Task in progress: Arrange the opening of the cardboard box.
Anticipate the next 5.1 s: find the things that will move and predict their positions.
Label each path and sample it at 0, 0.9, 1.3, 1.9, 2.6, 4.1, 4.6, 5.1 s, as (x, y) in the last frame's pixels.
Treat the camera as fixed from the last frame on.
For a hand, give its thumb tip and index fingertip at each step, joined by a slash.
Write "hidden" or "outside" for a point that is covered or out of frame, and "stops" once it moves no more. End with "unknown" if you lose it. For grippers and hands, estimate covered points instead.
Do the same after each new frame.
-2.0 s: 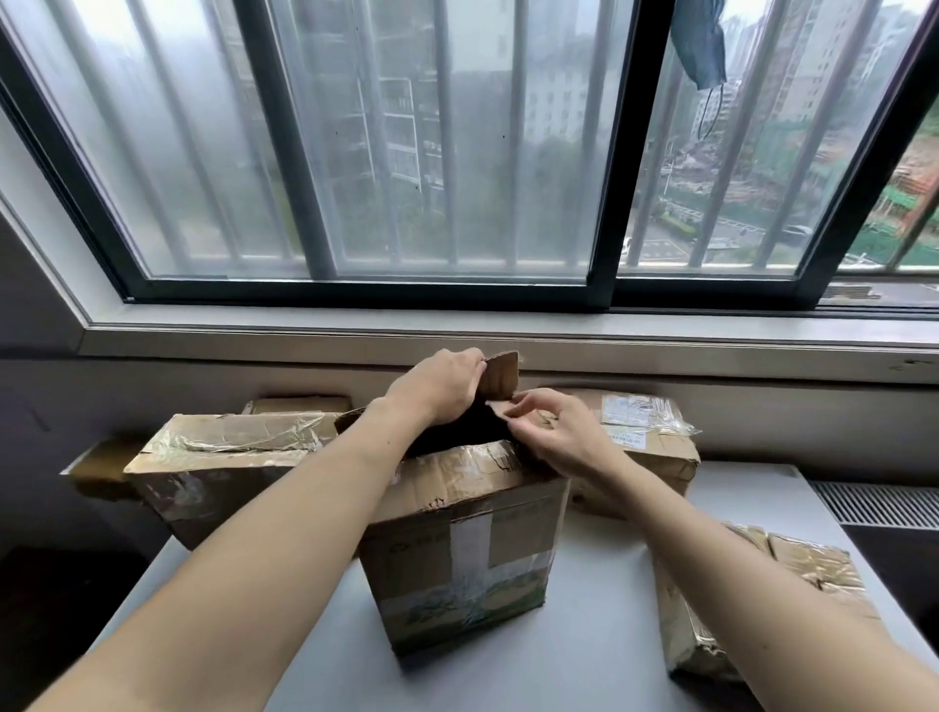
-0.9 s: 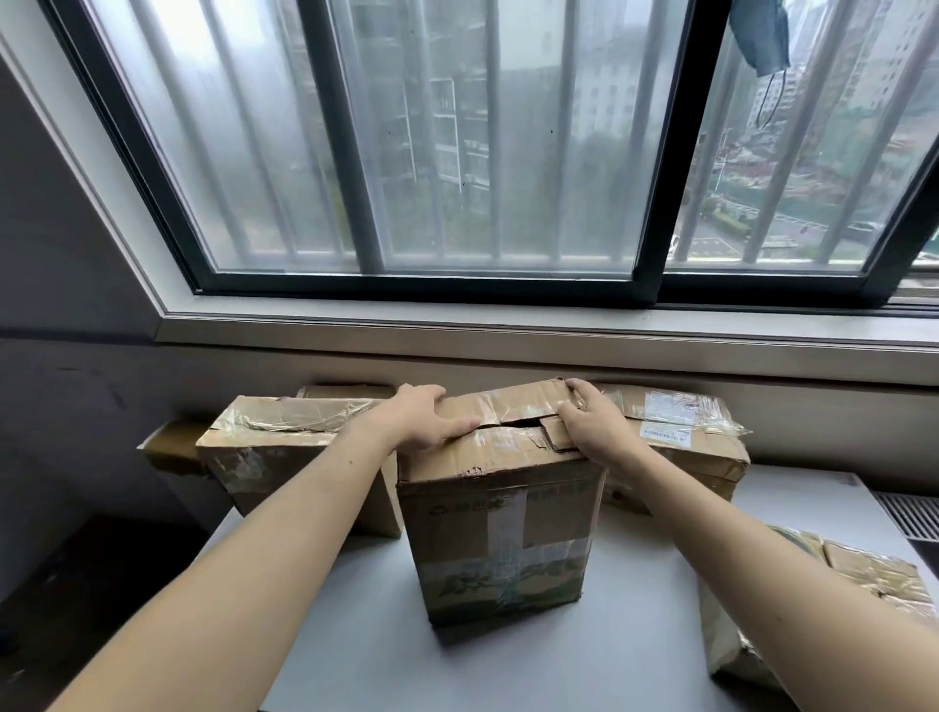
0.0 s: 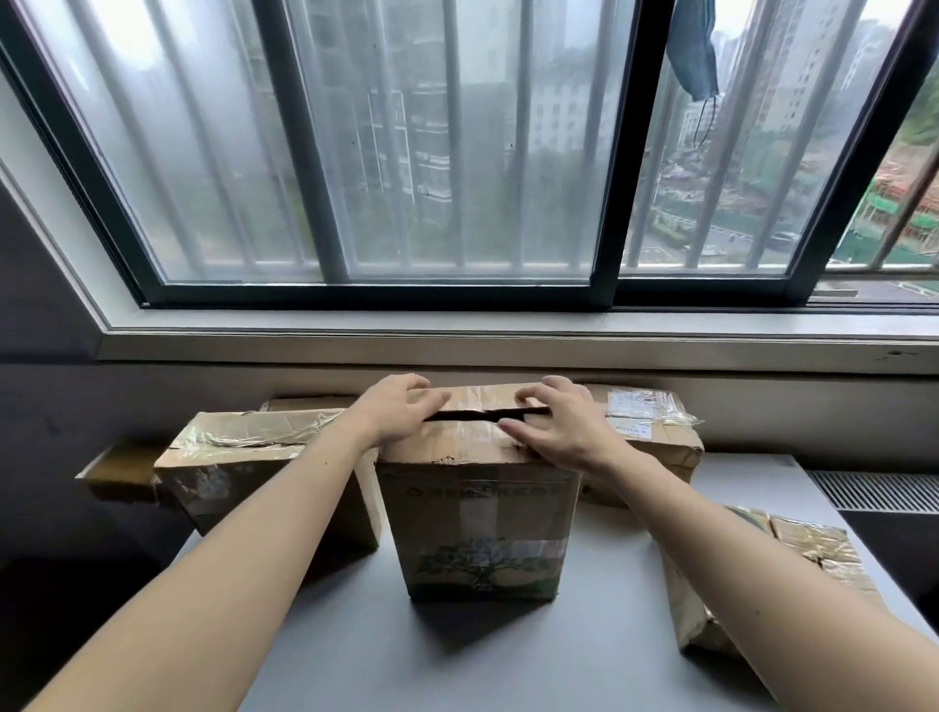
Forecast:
tall cardboard box with green tree print: (478, 496) (482, 498) (480, 496) (486, 505) (483, 508) (482, 513) (483, 513) (487, 518)
left hand: (447, 396)/(432, 387) (393, 380)/(411, 371) (428, 396)/(412, 365) (434, 394)/(399, 340) (420, 403)/(377, 369) (426, 397)/(409, 412) (422, 385)/(404, 422) (440, 401)/(411, 428)
right hand: (503, 421)/(515, 402) (418, 436)/(422, 424) (421, 441)/(420, 444) (513, 374)/(539, 362) (525, 380)/(536, 379) (565, 408)/(543, 404) (551, 392)/(548, 395) (488, 413)/(508, 417)

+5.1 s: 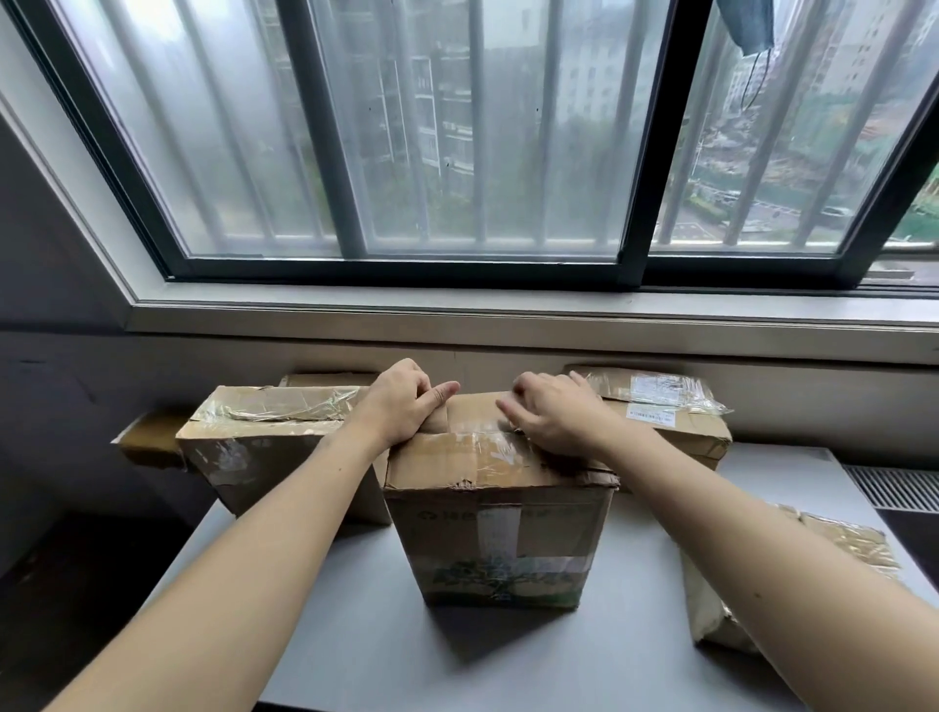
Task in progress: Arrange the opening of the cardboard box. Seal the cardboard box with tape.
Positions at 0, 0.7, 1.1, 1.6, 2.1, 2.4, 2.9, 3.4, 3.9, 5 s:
tall cardboard box with green tree print: (499, 502) (498, 501) (498, 505) (500, 500) (501, 488) (498, 487) (490, 474) (500, 473) stops
yellowish roll of clear packing tape: (771, 530) (771, 530) (771, 530) (771, 530) (771, 530) (771, 530) (771, 530) (780, 544) (773, 489) (591, 318)
left hand: (453, 383)/(422, 410) (474, 384)/(463, 390) (498, 489)/(489, 386) (507, 453)/(486, 382) (495, 409)/(476, 370) (497, 378)/(475, 356) (619, 399)/(619, 399) (723, 491)/(720, 491) (705, 470)/(701, 454) (543, 290)/(542, 296)
right hand: (501, 397)/(523, 401) (564, 391)/(565, 409) (512, 426)/(531, 382) (525, 474)/(526, 379) (535, 398)/(535, 385) (539, 397)/(556, 359) (663, 422)/(662, 437) (749, 500)/(746, 512) (726, 500)/(729, 502) (559, 329)/(550, 324)

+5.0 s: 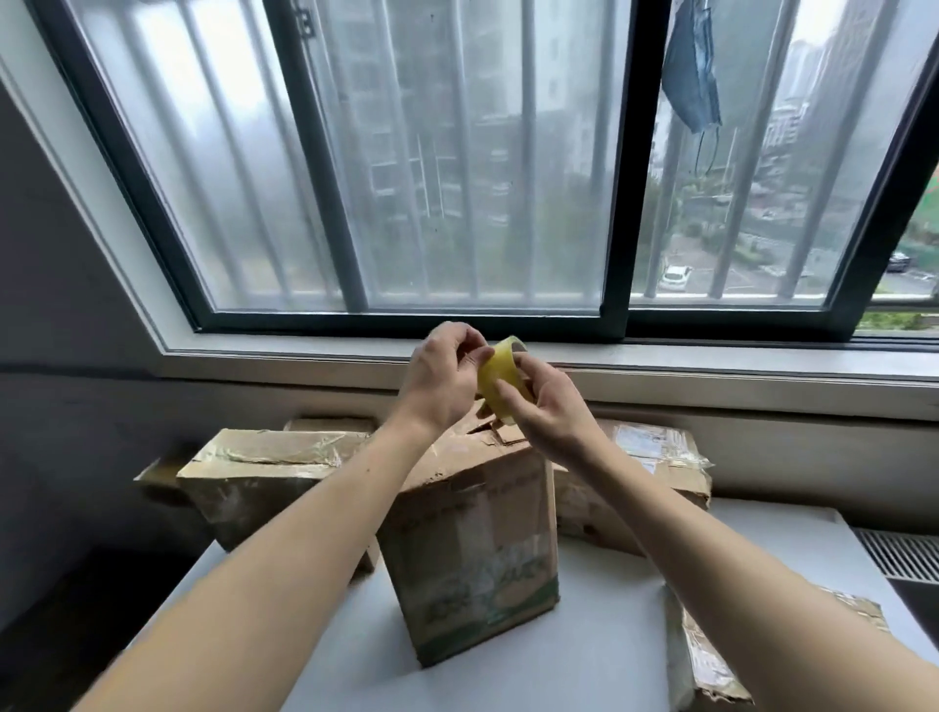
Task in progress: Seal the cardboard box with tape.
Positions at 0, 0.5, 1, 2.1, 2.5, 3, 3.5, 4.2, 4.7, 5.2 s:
yellowish roll of clear packing tape: (503, 376) (394, 387) (362, 400) (381, 431) (391, 436) (407, 432) (495, 415) (509, 392) (579, 416) (576, 422)
left hand: (485, 347)/(484, 352) (354, 337)/(351, 344) (279, 384)/(292, 395) (367, 497)/(373, 510) (374, 497)/(351, 517) (388, 426)/(398, 452) (401, 406)/(403, 433) (447, 413)/(439, 441) stops
right hand: (494, 383)/(490, 379) (391, 368)/(419, 394) (358, 366)/(415, 380) (357, 411)/(389, 418) (370, 411)/(411, 416) (413, 388)/(415, 412) (472, 385)/(507, 402) (489, 356)/(520, 374) (543, 383)/(580, 397) (553, 393)/(581, 410)

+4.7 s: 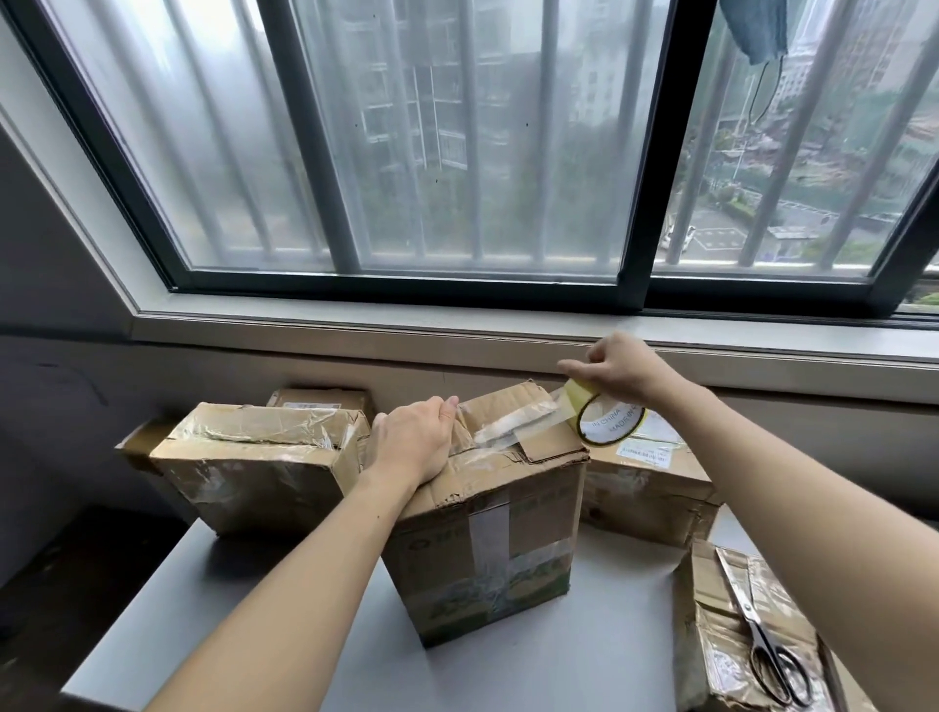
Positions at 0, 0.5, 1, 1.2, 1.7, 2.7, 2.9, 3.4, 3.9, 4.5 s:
tall cardboard box with green tree print: (484, 517) (484, 512) (484, 508) (477, 516) (478, 528) (498, 529) (497, 531) (512, 538) (551, 525) (498, 565)
yellowish roll of clear packing tape: (603, 410) (594, 415) (594, 437) (585, 456) (583, 470) (569, 509) (577, 511) (577, 509) (613, 448) (483, 485)
left hand: (452, 398)/(441, 429) (452, 396)/(445, 425) (546, 385)/(512, 400) (554, 390)/(519, 411) (526, 399)/(510, 425) (546, 466)/(523, 424) (528, 441)/(523, 423) (555, 545)/(532, 443) (546, 504)/(536, 420) (429, 585)/(443, 470)
right hand: (557, 365)/(600, 383) (567, 375)/(599, 396) (556, 389)/(568, 412) (552, 403)/(558, 418) (557, 421)/(591, 449) (561, 462)/(567, 497) (566, 461)/(583, 498) (573, 456)/(590, 495) (617, 389)/(613, 423) (467, 432)/(502, 468)

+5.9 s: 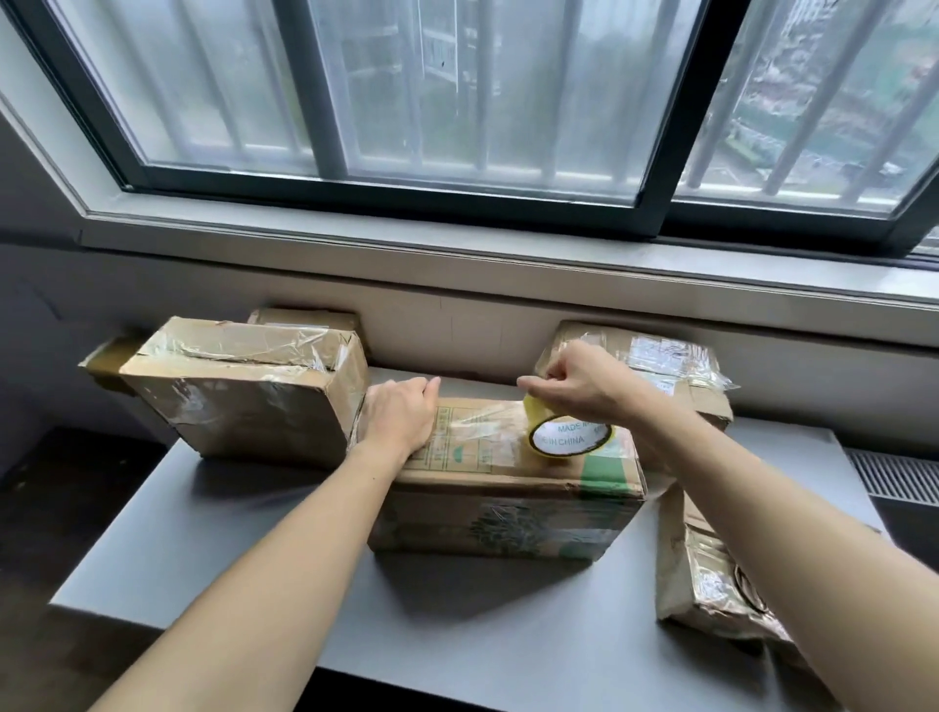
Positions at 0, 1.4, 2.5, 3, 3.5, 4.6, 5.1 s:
tall cardboard box with green tree print: (499, 477) (493, 462) (520, 469) (561, 467) (462, 469) (432, 460) (438, 452)
yellowish roll of clear packing tape: (568, 423) (652, 470) (659, 466) (673, 361) (471, 324) (465, 350) (458, 349)
left hand: (433, 375)/(423, 402) (566, 387)/(540, 412) (646, 521)/(643, 417) (611, 437)/(624, 337) (410, 276)/(427, 320) (367, 309)/(362, 315) (425, 341)/(419, 346)
right hand: (525, 379)/(575, 399) (637, 409)/(642, 441) (660, 413)/(669, 453) (710, 301)/(662, 328) (483, 253)/(475, 296) (429, 288)/(477, 325) (446, 281)/(475, 335)

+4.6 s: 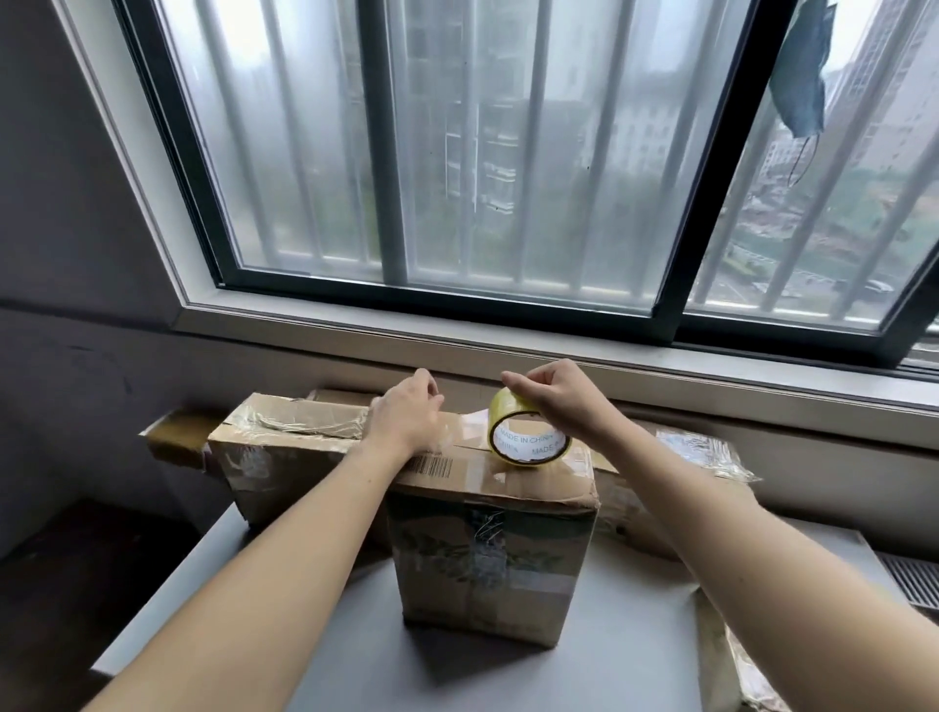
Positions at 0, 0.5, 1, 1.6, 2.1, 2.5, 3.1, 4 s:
tall cardboard box with green tree print: (487, 529) (489, 524) (495, 523) (499, 515) (515, 519) (524, 528) (632, 534) (553, 558)
yellowish roll of clear packing tape: (528, 427) (522, 426) (603, 432) (666, 461) (606, 518) (626, 518) (644, 437) (518, 489)
left hand: (439, 391)/(432, 396) (481, 421)/(473, 426) (525, 392)/(506, 425) (557, 404)/(533, 439) (625, 466)/(601, 427) (580, 527)/(594, 445) (569, 495)/(568, 415) (469, 435)/(466, 457)
right hand: (499, 376)/(539, 406) (515, 371)/(536, 415) (586, 374)/(608, 408) (640, 403)/(686, 434) (597, 474)/(621, 509) (615, 471)/(647, 503) (650, 380)/(667, 408) (520, 439)/(539, 475)

